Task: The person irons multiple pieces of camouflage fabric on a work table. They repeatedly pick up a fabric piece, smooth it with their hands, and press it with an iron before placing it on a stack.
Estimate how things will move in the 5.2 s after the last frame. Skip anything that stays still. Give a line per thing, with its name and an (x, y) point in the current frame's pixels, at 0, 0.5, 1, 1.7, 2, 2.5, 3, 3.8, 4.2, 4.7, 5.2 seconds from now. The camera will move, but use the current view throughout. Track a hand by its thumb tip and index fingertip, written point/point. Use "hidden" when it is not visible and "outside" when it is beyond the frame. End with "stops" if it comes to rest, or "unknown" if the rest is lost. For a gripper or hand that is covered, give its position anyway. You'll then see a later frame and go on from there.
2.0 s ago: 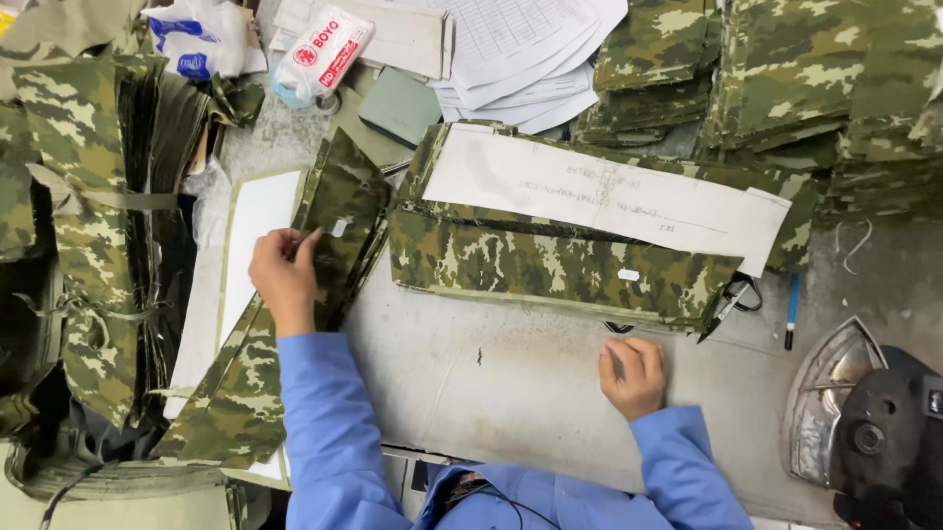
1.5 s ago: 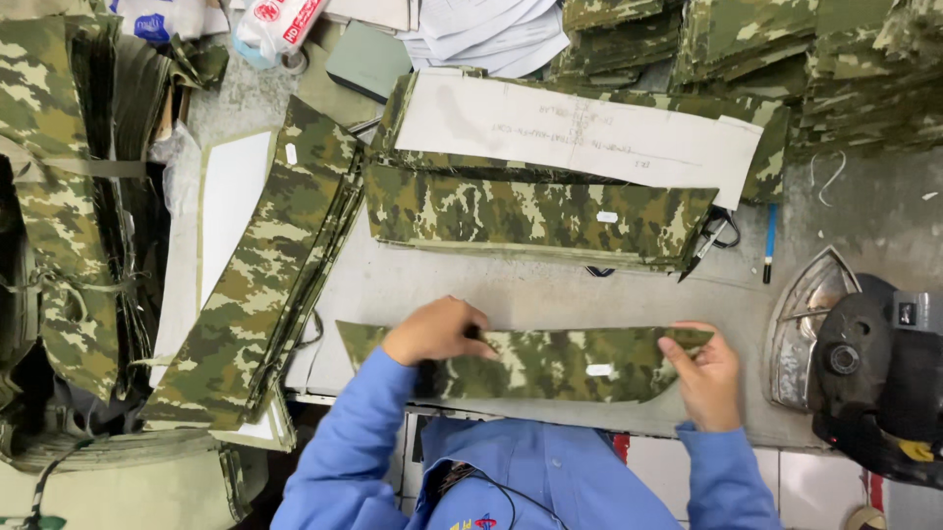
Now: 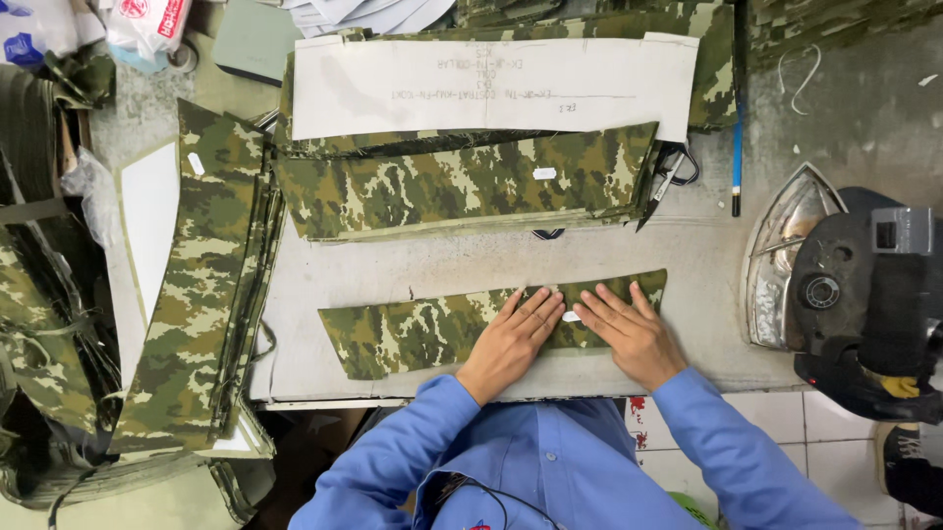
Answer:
steam iron: (840, 283) (840, 283) (840, 283) (739, 347) (664, 347) (582, 326) (502, 320) (382, 324) (426, 289) (684, 311) (752, 300)
camouflage fabric piece: (491, 324) (485, 329) (485, 329) (485, 329) (485, 329) (485, 329) (485, 329) (485, 329) (485, 329) (485, 329) (511, 319)
left hand: (543, 332)/(566, 305) (538, 332)/(558, 308) (537, 334)/(565, 305) (541, 336)/(564, 306) (544, 336)/(566, 306) (490, 345)/(490, 345) (412, 342)/(415, 344) (310, 393)/(290, 398) (283, 400)/(269, 402) (398, 322)/(401, 297) (402, 315)/(380, 303)
right hand: (613, 319)/(576, 308) (555, 348)/(543, 295) (596, 326)/(590, 269) (748, 338)/(778, 289) (662, 347)/(683, 297) (565, 344)/(565, 295) (473, 357)/(462, 308) (339, 390)/(312, 364) (394, 305)/(387, 263) (680, 294)/(696, 253) unknown

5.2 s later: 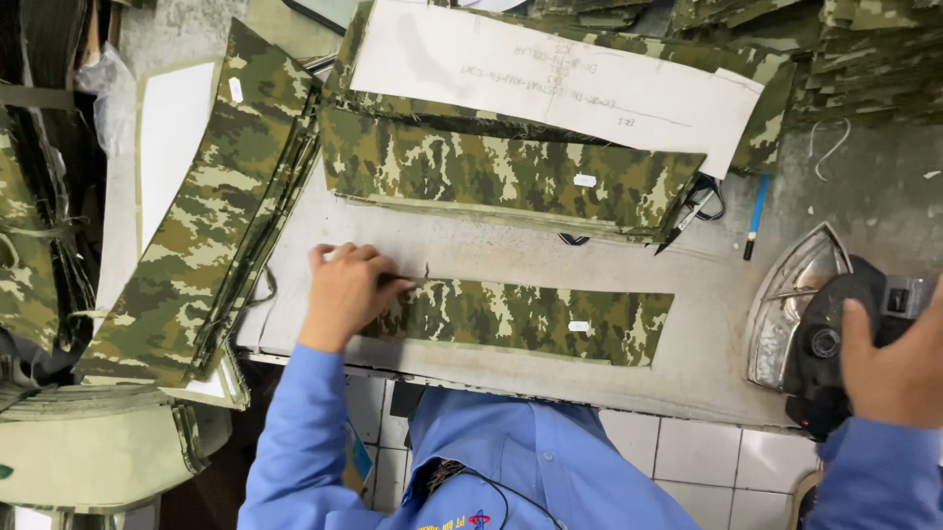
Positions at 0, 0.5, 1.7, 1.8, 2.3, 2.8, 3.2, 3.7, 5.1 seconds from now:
steam iron: (752, 338) (840, 337) (811, 348) (747, 372) (666, 375) (575, 350) (591, 382) (833, 330) (845, 347)
camouflage fabric piece: (508, 317) (500, 293) (503, 277) (503, 277) (503, 277) (503, 277) (503, 277) (505, 273) (516, 171)
camouflage fabric piece: (206, 213) (206, 213) (206, 213) (206, 213) (206, 213) (206, 213) (206, 213) (206, 213) (463, 349)
left hand: (414, 289)/(392, 273) (341, 282)/(331, 278) (607, 297)/(599, 260) (621, 292)/(610, 267) (605, 277)/(591, 263) (544, 265)/(532, 249) (453, 245)/(453, 239) (351, 288)/(364, 277) (427, 315)/(427, 306)

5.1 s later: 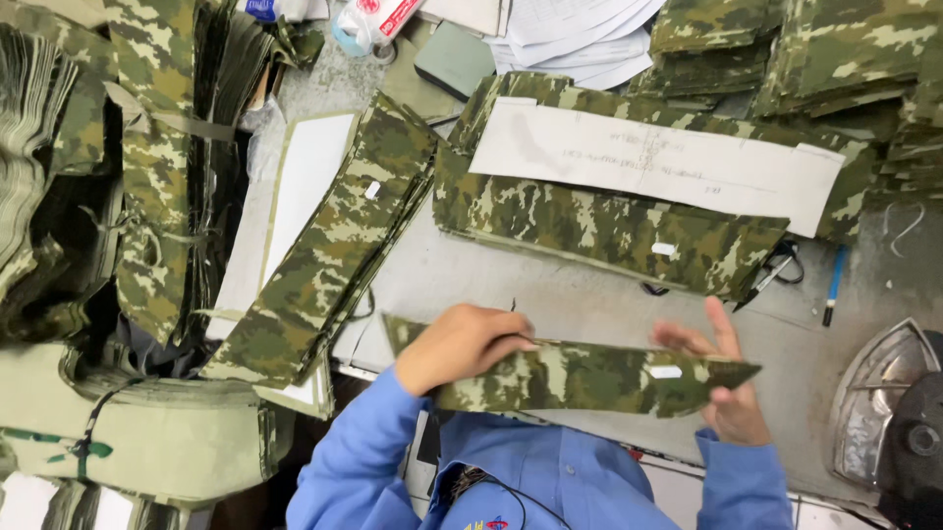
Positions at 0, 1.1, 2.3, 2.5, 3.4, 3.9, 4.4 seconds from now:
steam iron: (896, 420) (896, 420) (896, 420) (896, 420) (896, 420) (774, 478) (722, 415)
camouflage fabric piece: (567, 375) (552, 360) (521, 379) stops
left hand: (521, 344)/(519, 337) (622, 410)/(640, 372) (623, 389)/(653, 373) (620, 388)/(656, 371) (621, 392)/(657, 372) (622, 391)/(656, 372) (572, 381)/(581, 379)
right hand: (729, 396)/(718, 315) (680, 409)/(699, 389) (645, 406)/(651, 349) (713, 387)/(735, 330) (925, 407)/outside (809, 459)/(836, 425) (726, 418)/(732, 371)

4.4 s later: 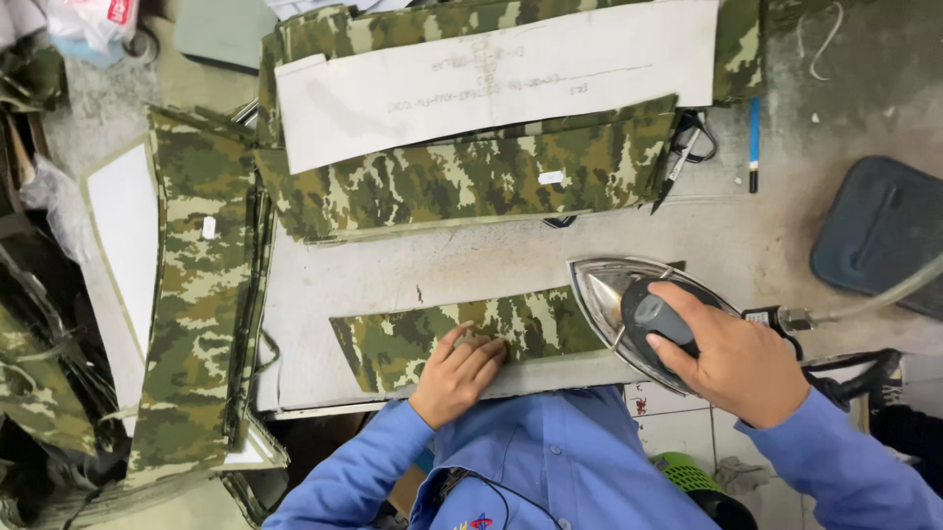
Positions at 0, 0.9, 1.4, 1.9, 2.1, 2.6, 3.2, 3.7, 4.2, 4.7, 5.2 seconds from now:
steam iron: (663, 324) (510, 313) (401, 325) (497, 294) (625, 290) (764, 300) (861, 245) stops
camouflage fabric piece: (501, 330) (501, 330) (501, 330) (501, 330) (501, 330) (501, 330) (508, 314) (465, 173) (466, 199) (466, 199) (495, 204)
camouflage fabric piece: (192, 294) (192, 294) (192, 294) (192, 294) (192, 294) (192, 294) (192, 294) (192, 294) (175, 337) (465, 351) (507, 380)
left hand: (497, 356)/(506, 349) (376, 363)/(383, 351) (328, 407)/(307, 404) (378, 385)/(361, 370) (376, 363)/(357, 376) (368, 327)/(326, 312) (335, 347)/(342, 351) (217, 196)/(166, 205) (206, 161)/(168, 172) (443, 368)/(433, 345) (370, 305)/(326, 270)
right hand: (656, 342)/(654, 286) (480, 364)/(460, 310) (348, 405)/(315, 379) (465, 320)/(449, 270) (614, 299)/(607, 247) (783, 266)/(782, 223) (668, 297)/(724, 247) (596, 151)/(624, 127) (547, 202)/(544, 205) (588, 276)/(594, 268) (654, 225)/(701, 187)

